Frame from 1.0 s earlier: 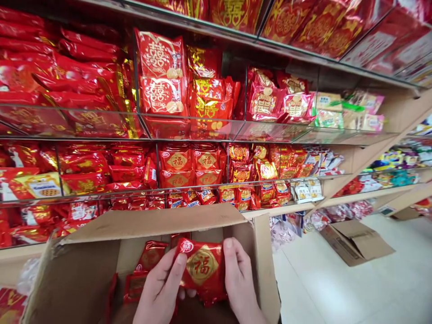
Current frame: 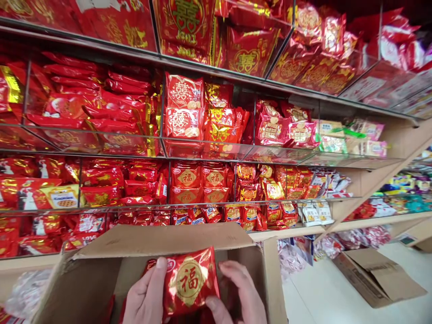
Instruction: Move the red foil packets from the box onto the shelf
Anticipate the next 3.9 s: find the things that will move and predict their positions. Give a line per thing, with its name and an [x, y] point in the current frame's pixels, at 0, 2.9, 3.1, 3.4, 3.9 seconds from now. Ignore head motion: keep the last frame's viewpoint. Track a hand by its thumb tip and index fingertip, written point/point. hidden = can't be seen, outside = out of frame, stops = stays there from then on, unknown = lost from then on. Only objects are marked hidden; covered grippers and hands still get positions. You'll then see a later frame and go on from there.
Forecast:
right hand: [214, 294]/[218, 269] [198, 173]/[193, 167] [200, 169]/[193, 166] [197, 195]/[190, 190] [183, 323]/[182, 317]

